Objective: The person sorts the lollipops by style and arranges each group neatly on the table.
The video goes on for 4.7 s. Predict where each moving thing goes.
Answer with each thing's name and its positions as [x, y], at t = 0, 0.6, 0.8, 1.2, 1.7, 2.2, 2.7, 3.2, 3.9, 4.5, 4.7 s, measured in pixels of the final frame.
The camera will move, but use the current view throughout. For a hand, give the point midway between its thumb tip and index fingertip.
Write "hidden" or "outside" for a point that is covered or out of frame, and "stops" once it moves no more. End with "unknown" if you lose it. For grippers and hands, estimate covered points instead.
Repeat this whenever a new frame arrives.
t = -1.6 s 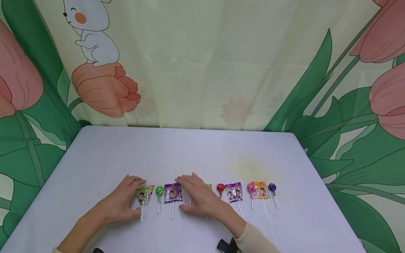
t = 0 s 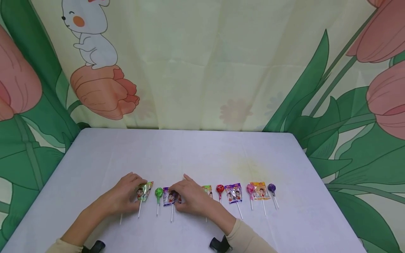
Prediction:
green flat-packet lollipop: [144, 191] [146, 170] [146, 165] [147, 159] stops
left hand: [144, 194] [146, 172] [146, 168] [147, 161] stops

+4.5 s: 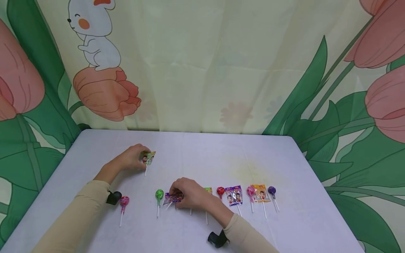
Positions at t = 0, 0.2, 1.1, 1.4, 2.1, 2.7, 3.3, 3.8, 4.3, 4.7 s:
purple flat-packet lollipop: [173, 197] [173, 199] [171, 201] [171, 202] [171, 202] [172, 200] [172, 189] [171, 178] [167, 172] [166, 168]
right hand: [174, 201] [174, 201] [174, 203] [174, 203] [173, 205] [173, 201] [174, 193] [173, 180] [169, 171] [167, 168]

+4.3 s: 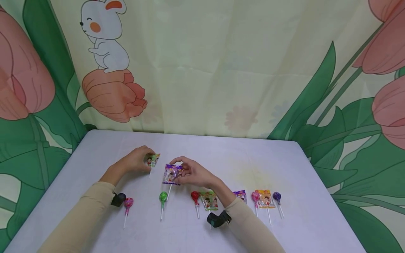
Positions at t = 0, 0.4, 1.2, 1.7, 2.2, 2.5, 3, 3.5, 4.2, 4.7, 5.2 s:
purple flat-packet lollipop: [172, 174] [170, 170] [168, 163] stops
right hand: [174, 174] [172, 170] [169, 163] [169, 160] [170, 159] [171, 160] [175, 162] [184, 172] [196, 186] [205, 195] [210, 201]

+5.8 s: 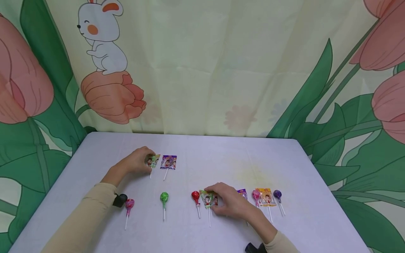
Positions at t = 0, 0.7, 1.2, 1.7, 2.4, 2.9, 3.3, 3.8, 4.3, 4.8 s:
green flat-packet lollipop: [209, 199] [210, 198] [210, 196] [208, 188] [199, 176] [192, 170] [188, 165] [186, 162] stops
right hand: [210, 200] [211, 200] [210, 199] [208, 191] [200, 180] [192, 172] [189, 168] [188, 164] [186, 162] [187, 161]

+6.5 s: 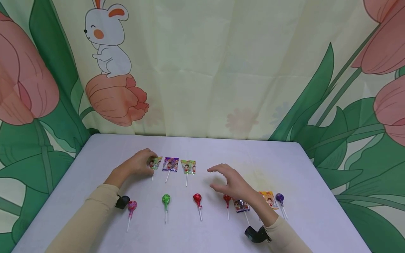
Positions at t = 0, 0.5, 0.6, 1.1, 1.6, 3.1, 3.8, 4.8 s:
purple flat-packet lollipop: [241, 204] [241, 204] [241, 204] [241, 204] [241, 204] [241, 200] [239, 192] [226, 177]
right hand: [211, 180] [218, 183] [220, 184] [232, 189] [241, 197] [242, 203] [240, 196] [227, 180]

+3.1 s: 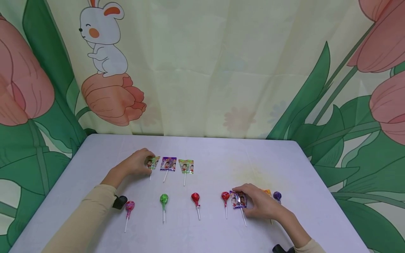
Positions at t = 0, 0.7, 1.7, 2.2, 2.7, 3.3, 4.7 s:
purple flat-packet lollipop: [239, 199] [237, 191] [224, 176] [215, 170] [208, 166] [205, 166] [203, 166]
right hand: [240, 202] [238, 194] [225, 179] [216, 173] [209, 170] [207, 168] [209, 172]

